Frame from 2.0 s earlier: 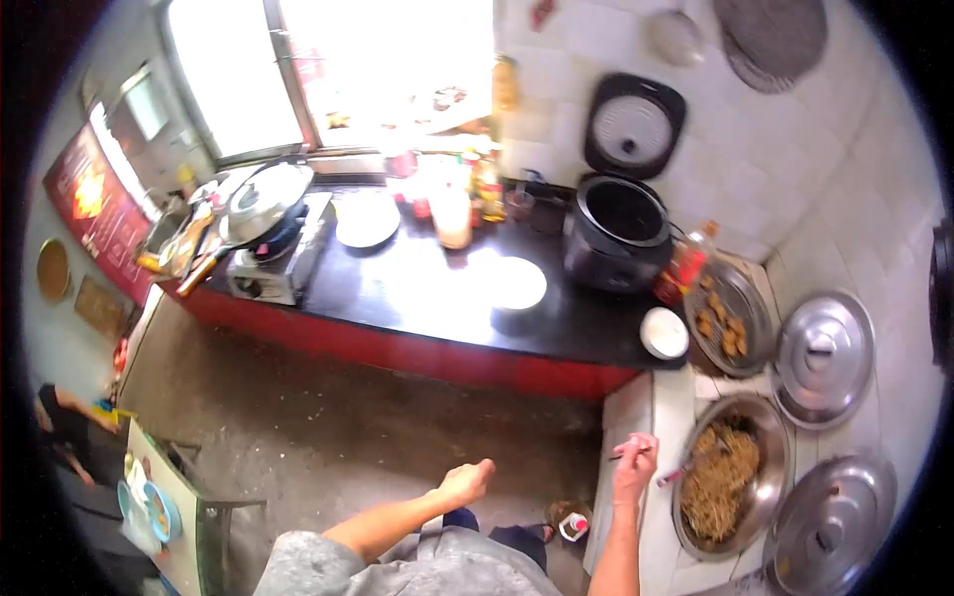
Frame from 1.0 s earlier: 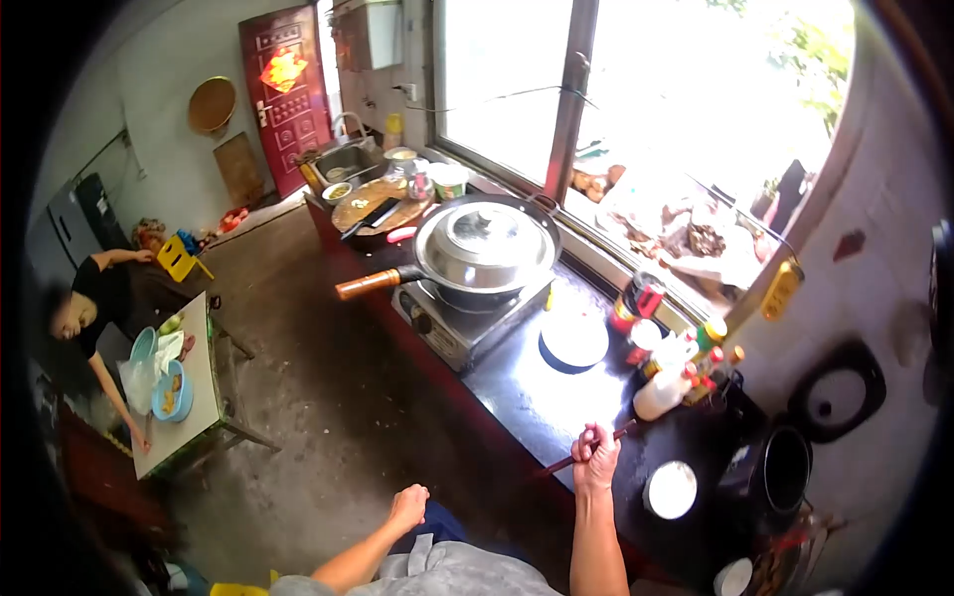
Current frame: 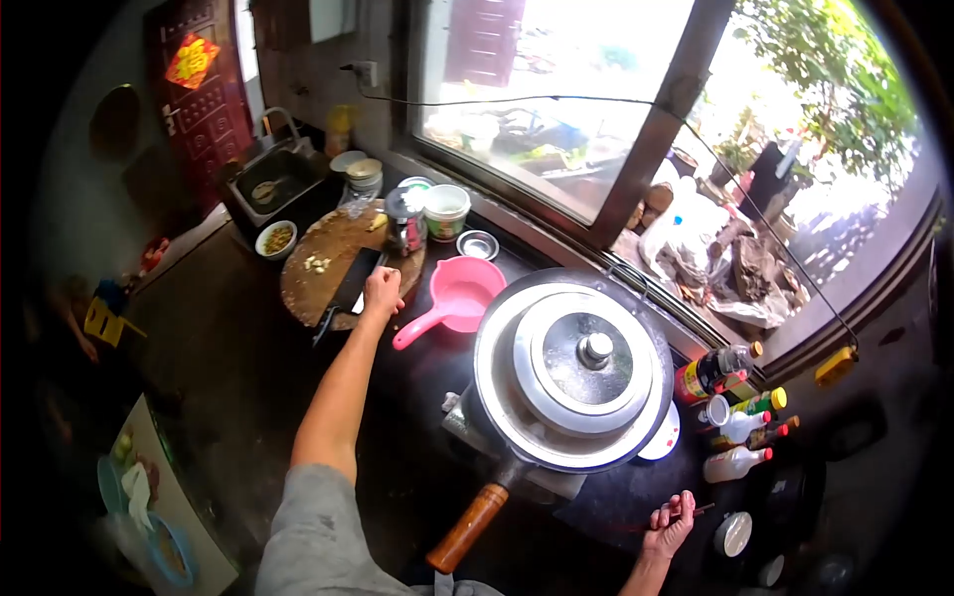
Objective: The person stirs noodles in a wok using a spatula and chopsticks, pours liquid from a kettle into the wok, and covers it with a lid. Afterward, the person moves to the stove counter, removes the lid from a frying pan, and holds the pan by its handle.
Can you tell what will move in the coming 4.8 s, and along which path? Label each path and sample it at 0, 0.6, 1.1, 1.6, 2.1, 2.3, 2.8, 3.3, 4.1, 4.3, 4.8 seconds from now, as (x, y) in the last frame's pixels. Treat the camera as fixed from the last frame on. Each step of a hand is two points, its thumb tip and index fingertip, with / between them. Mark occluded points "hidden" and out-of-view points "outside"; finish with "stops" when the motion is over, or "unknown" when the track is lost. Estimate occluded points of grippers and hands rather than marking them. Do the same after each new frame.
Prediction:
pair of brown chopsticks: (668, 519) (669, 521) (664, 549) outside outside hidden hidden hidden hidden hidden hidden
small steel kettle: (405, 221) (403, 232) (373, 233) (587, 479) outside outside outside outside hidden hidden hidden
left hand: (397, 268)/(398, 277) (392, 239)/(399, 255) (352, 257)/(347, 284) (575, 559)/(564, 578) outside outside outside outside unknown
right hand: (690, 494)/(686, 495) (688, 502)/(685, 503) (702, 527)/(686, 524) outside unknown

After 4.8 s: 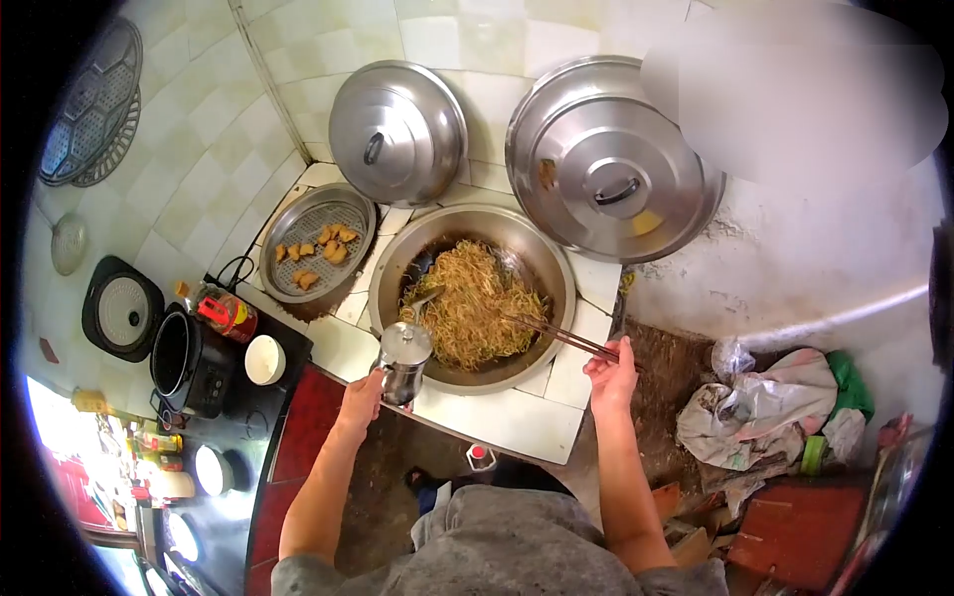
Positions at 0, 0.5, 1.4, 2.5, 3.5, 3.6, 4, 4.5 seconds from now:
pair of brown chopsticks: (563, 335) (597, 337) (611, 339) (599, 337) (542, 343) (541, 343) (541, 350) (508, 335)
small steel kettle: (402, 361) (488, 320) (509, 315) (464, 294) (417, 297) (421, 312) (397, 320) (362, 326)
left hand: (378, 369)/(377, 393) (442, 330)/(433, 357) (439, 335)/(429, 362) (407, 317)/(400, 343) (383, 340)/(381, 364) (389, 353)/(388, 377) (360, 364)/(367, 393) (359, 376)/(371, 397)
right hand: (628, 340)/(611, 349) (652, 353)/(635, 356) (654, 346)/(638, 351) (640, 340)/(626, 345) (583, 335)/(568, 343) (585, 337)/(572, 345) (583, 343)/(569, 351) (528, 335)/(521, 333)

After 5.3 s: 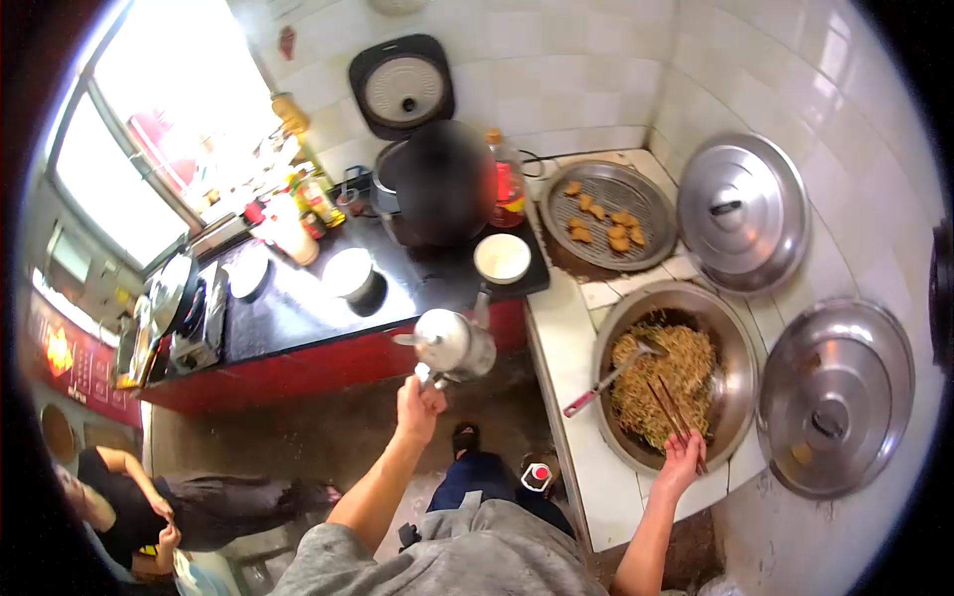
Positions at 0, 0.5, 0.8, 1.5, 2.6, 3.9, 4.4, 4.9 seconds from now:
pair of brown chopsticks: (675, 422) (623, 380) (632, 387) (679, 421) (679, 419) (707, 447) (719, 468) (713, 474)
small steel kettle: (453, 346) (274, 306) (300, 298) (396, 291) (396, 291) (396, 291) hidden hidden
metal spatula with red handle: (608, 381) (608, 381) (608, 381) (624, 370) (627, 381) (648, 422) (669, 428) (653, 405)
left hand: (417, 374)/(422, 392) (282, 343)/(292, 346) (292, 324)/(299, 331) (581, 419)/(579, 401) (615, 394)/(611, 389) (635, 417)/(633, 427) (634, 449)/(627, 443) (606, 424)/(607, 413)
right hand: (700, 437)/(694, 431) (650, 387)/(642, 388) (664, 417)/(653, 414) (697, 436)/(687, 431) (697, 430)/(686, 425) (721, 450)/(713, 448) (732, 485)/(725, 479) (725, 483)/(718, 477)

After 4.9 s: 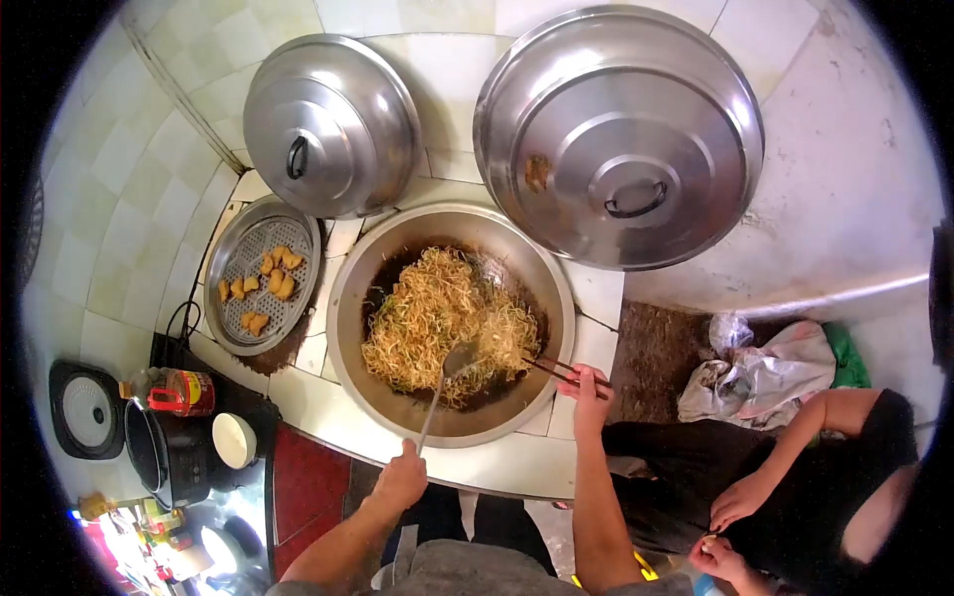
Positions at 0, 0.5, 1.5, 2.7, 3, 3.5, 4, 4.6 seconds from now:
pair of brown chopsticks: (566, 375) (559, 355) (555, 363) (559, 381) (539, 375) (565, 372) (524, 361) (492, 304)
metal spatula with red handle: (437, 395) (448, 369) (456, 396) (439, 384) (447, 400) (428, 395) (419, 418) (414, 367)
pile of fried noodles: (446, 325) (445, 324) (444, 330) (443, 329) (444, 329) (442, 335) (433, 327) (427, 311)
left hand: (419, 466)/(409, 456) (438, 419)/(431, 415) (450, 459)/(438, 452) (411, 448)/(401, 438) (440, 458)/(432, 449) (412, 460)/(403, 457) (425, 440)/(410, 447) (422, 387)/(416, 389)
right hand: (589, 369)/(576, 369) (574, 345)/(562, 347) (570, 353)/(559, 354) (576, 378)/(566, 375) (558, 364)/(548, 366) (582, 367)/(571, 367) (539, 358)/(534, 356) (510, 297)/(499, 300)

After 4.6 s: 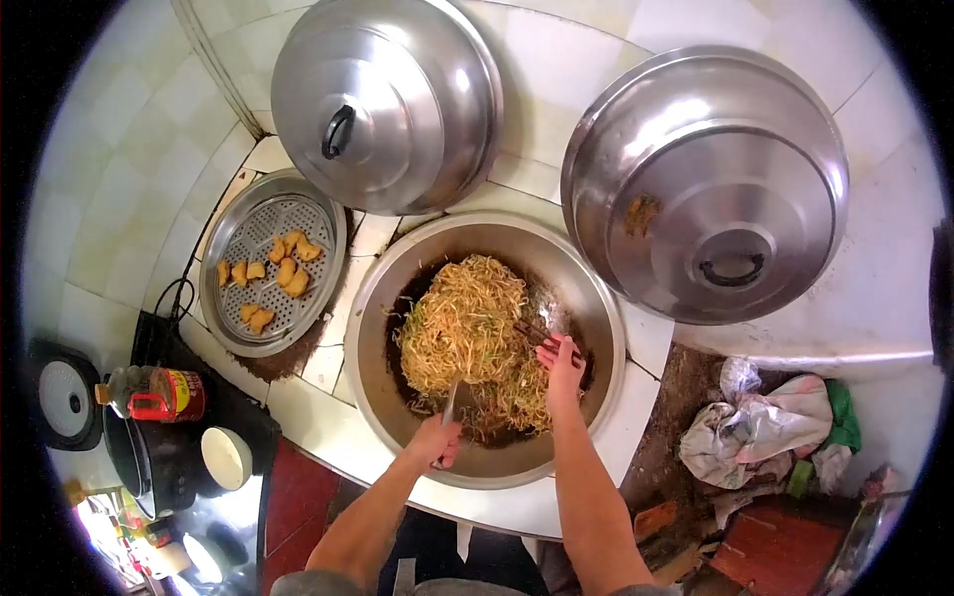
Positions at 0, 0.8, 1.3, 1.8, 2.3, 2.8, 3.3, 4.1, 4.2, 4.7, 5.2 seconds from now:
pair of brown chopsticks: (546, 343) (498, 379) (517, 384) (509, 383) (485, 370) (535, 373) (505, 343) (574, 369) (573, 354) (531, 348) (554, 405)
metal spatula with red handle: (452, 405) (403, 417) (380, 428) (378, 443) (377, 440) (366, 416) (388, 394) (359, 385) (374, 372) (396, 365) (376, 416)
pile of fried noodles: (474, 343) (476, 351) (473, 367) (473, 375) (467, 370) (470, 370) (473, 360) (481, 359) (483, 353) (483, 362) (478, 360)
left hand: (459, 429)/(452, 430) (400, 455)/(391, 449) (360, 489)/(348, 474) (337, 491)/(333, 476) (342, 494)/(337, 481) (334, 477)/(329, 461) (387, 460)/(382, 451) (368, 442)/(359, 445) (384, 417)/(375, 423) (373, 426)/(362, 412) (359, 492)/(343, 481)
right hand: (569, 339)/(553, 337) (534, 379)/(518, 376) (560, 383)/(536, 381) (540, 375)/(528, 375) (523, 362)/(505, 365) (566, 366)/(551, 362) (533, 337)/(518, 338) (589, 361)/(580, 355) (587, 353)/(581, 347) (547, 343)/(532, 340) (571, 412)/(559, 404)

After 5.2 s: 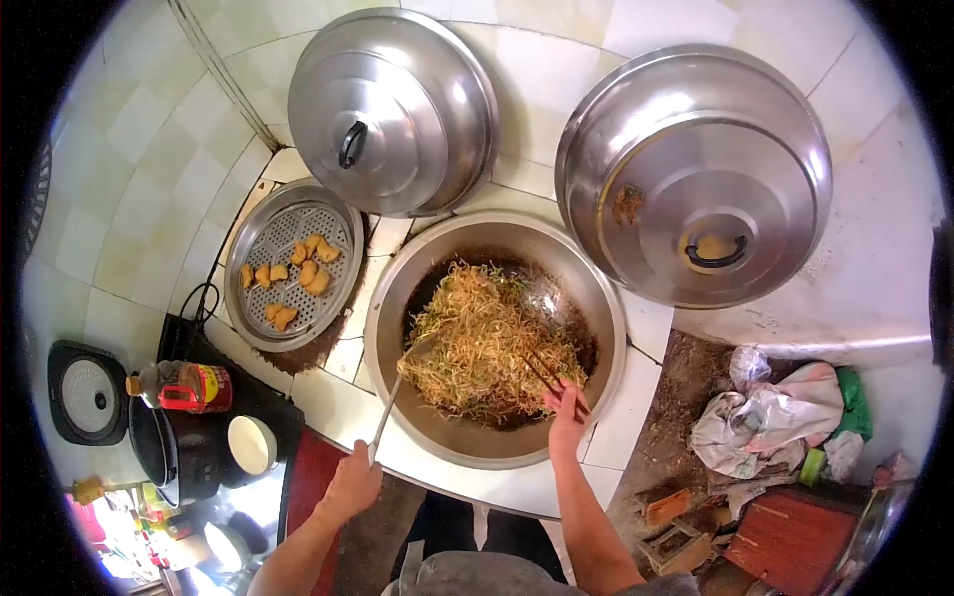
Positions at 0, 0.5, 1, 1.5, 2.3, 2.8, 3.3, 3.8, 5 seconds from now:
pair of brown chopsticks: (556, 384) (558, 375) (520, 372) (473, 381) (526, 435) (571, 462) (584, 416) (544, 388) (540, 365)
metal spatula with red handle: (394, 395) (412, 286) (424, 336) (477, 302) (536, 357) (513, 449) (514, 438) (482, 440) (470, 421)
pile of fried noodles: (484, 343) (500, 344) (515, 348) (525, 348) (515, 350) (513, 371) (506, 367) (496, 359) (479, 347)
left hand: (377, 465)/(362, 456) (378, 323)/(367, 314) (366, 381)/(368, 368) (459, 339)/(453, 356) (505, 395)/(504, 384) (468, 498)/(464, 490) (495, 480)/(486, 474) (485, 471)/(478, 478) (483, 444)/(471, 455)
right hand: (571, 390)/(561, 384) (578, 372)/(562, 369) (523, 373)/(514, 366) (470, 401)/(470, 390) (521, 439)/(522, 428) (574, 470)/(570, 459) (582, 421)/(580, 413) (562, 385)/(549, 383) (549, 365)/(545, 356)

